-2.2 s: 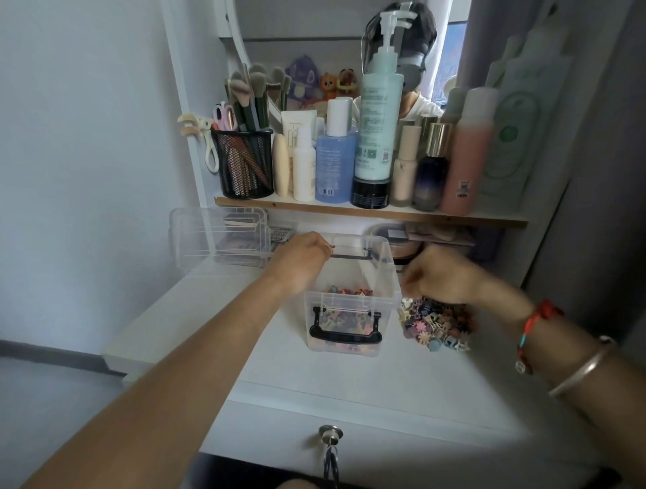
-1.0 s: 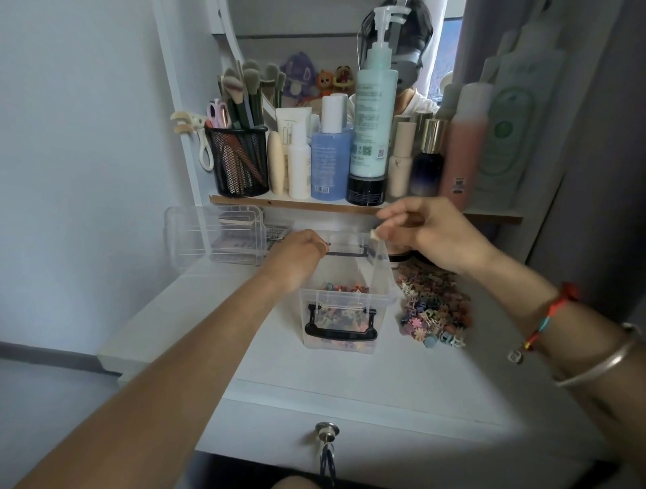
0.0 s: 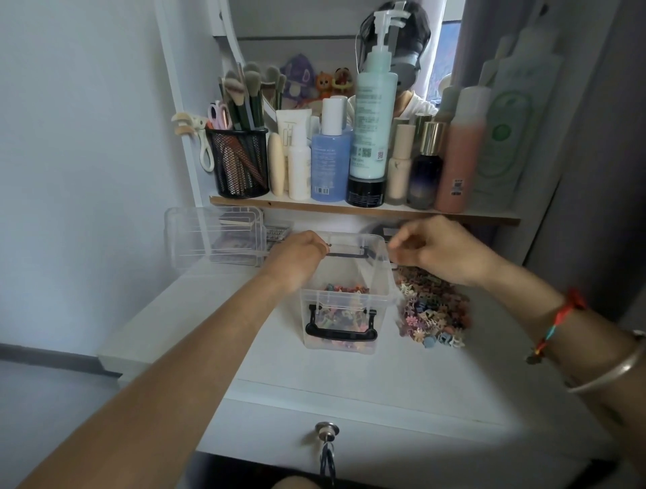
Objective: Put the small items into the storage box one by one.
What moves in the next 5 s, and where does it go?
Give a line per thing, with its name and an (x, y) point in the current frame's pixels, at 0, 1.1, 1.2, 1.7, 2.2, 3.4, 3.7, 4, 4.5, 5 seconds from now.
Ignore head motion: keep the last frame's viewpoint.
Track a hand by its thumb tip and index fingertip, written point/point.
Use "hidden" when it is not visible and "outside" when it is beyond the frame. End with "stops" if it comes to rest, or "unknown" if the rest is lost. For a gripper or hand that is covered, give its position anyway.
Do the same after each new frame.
small peach hair clip: hidden hidden hidden hidden hidden hidden (402, 270) (380, 226) hidden hidden
right hand: (387, 255)/(380, 251) (407, 294)/(398, 297) (398, 253)/(393, 253) (398, 284)/(396, 286) (400, 284)/(391, 284) (398, 271)/(387, 280) (400, 271)/(395, 278) (376, 211)/(375, 217) (406, 280)/(398, 288) (402, 287)/(403, 289)

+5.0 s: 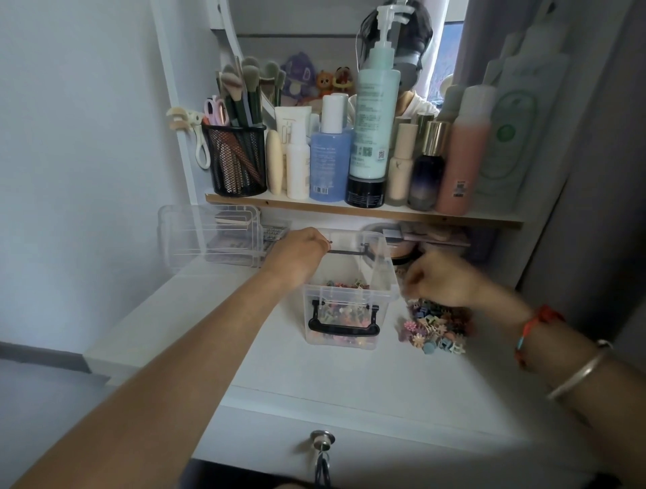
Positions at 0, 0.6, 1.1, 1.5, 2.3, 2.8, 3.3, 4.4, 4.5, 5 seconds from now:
peach flower hair clip: (418, 341) (418, 341) (418, 341) (418, 341) (418, 341) (418, 341) (409, 260) hidden hidden hidden
left hand: (321, 242)/(332, 245) (319, 242)/(332, 244) (319, 242)/(333, 245) (321, 242)/(333, 246) (325, 249)/(339, 250) (327, 250)/(342, 253) stops
right hand: (401, 291)/(403, 293) (394, 251)/(392, 254) (386, 219)/(384, 218) (401, 320)/(395, 320) (397, 337)/(396, 334) (408, 309)/(399, 303) (407, 254)/(398, 255) (393, 244)/(391, 242) (403, 290)/(399, 293) (404, 253)/(396, 258)

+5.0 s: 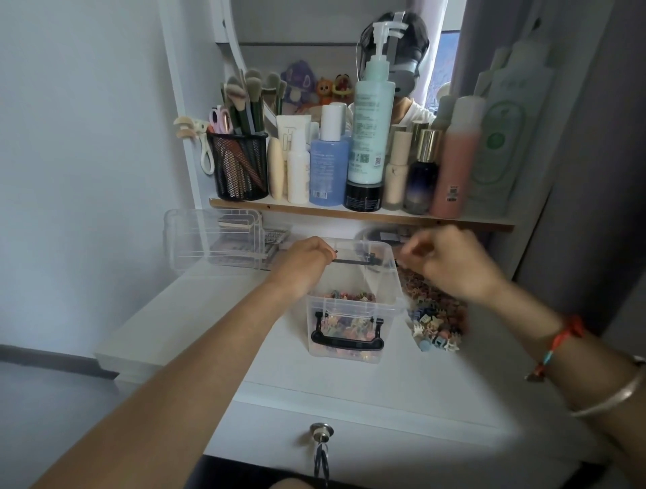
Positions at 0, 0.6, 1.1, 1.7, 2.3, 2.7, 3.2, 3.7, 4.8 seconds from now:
left hand: (325, 253)/(340, 256) (327, 252)/(341, 254) (331, 251)/(344, 253) (331, 241)/(342, 244) (323, 241)/(335, 243) stops
right hand: (400, 254)/(391, 259) (409, 283)/(403, 285) (410, 287)/(406, 290) (397, 236)/(393, 239) (383, 228)/(381, 225) (394, 275)/(391, 282) (391, 234)/(383, 235) (401, 281)/(396, 287) (394, 271)/(396, 281)

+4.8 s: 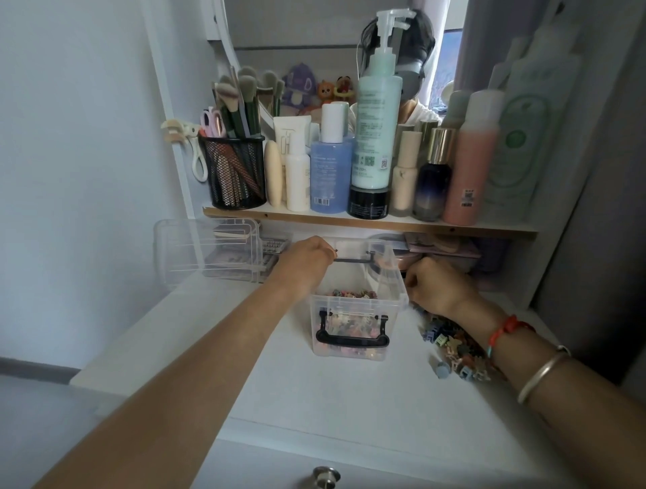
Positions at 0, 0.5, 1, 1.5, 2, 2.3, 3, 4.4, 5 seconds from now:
left hand: (327, 254)/(338, 258) (327, 251)/(338, 255) (328, 252)/(339, 255) (327, 253)/(338, 257) (329, 252)/(341, 257) (330, 251)/(346, 255) (336, 254)/(347, 258) (334, 253)/(348, 258) (340, 253)/(355, 254)
right hand: (404, 283)/(407, 293) (392, 249)/(395, 251) (418, 288)/(409, 292) (409, 254)/(394, 256) (428, 286)/(423, 296) (425, 280)/(413, 285) (415, 291)/(408, 299) (414, 247)/(412, 255) (411, 222)/(405, 227)

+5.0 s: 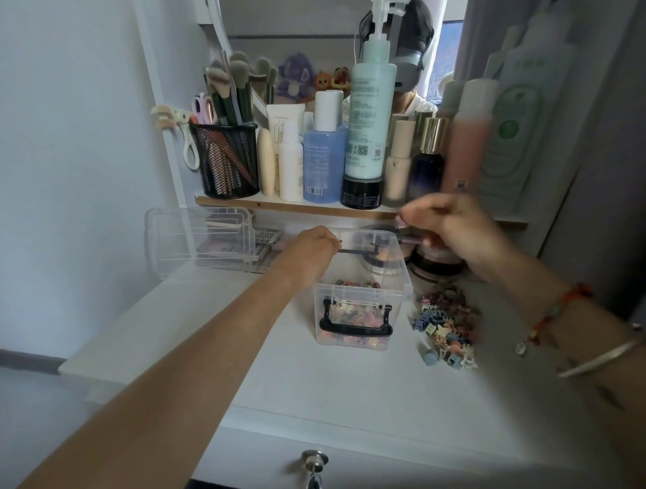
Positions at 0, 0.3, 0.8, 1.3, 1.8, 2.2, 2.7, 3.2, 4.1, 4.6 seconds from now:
left hand: (332, 242)/(347, 244) (334, 243)/(350, 246) (334, 244)/(347, 248) (334, 244)/(347, 247) (326, 244)/(338, 248) (308, 241)/(320, 244) (307, 245)/(321, 247) (322, 243)/(334, 248) (333, 243)/(343, 249) (332, 244)/(342, 249)
right hand: (402, 211)/(396, 216) (431, 270)/(416, 273) (435, 264)/(419, 266) (404, 233)/(393, 225) (408, 264)/(397, 264) (380, 214)/(371, 213) (374, 273)/(367, 275) (385, 215)/(377, 217) (382, 226)/(377, 228) (405, 270)/(396, 273)

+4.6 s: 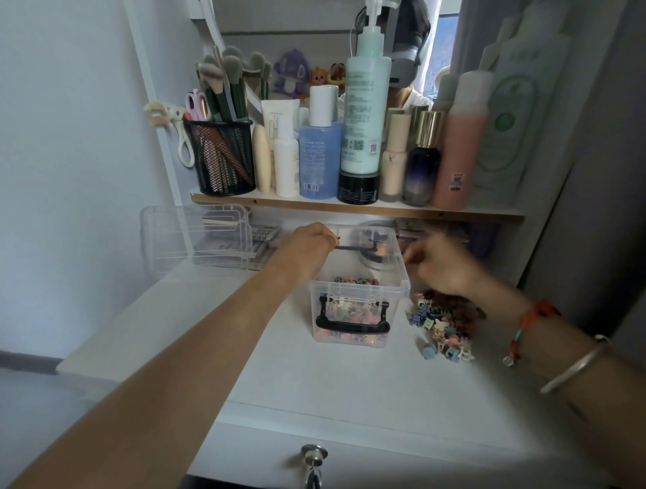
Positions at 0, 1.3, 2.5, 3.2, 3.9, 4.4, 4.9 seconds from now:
left hand: (329, 240)/(339, 245) (336, 242)/(350, 245) stops
right hand: (403, 264)/(393, 267) (421, 240)/(416, 237) (437, 272)/(430, 271) (416, 239)/(409, 236) (406, 212)/(400, 209) (421, 247)/(413, 245) (428, 288)/(418, 288)

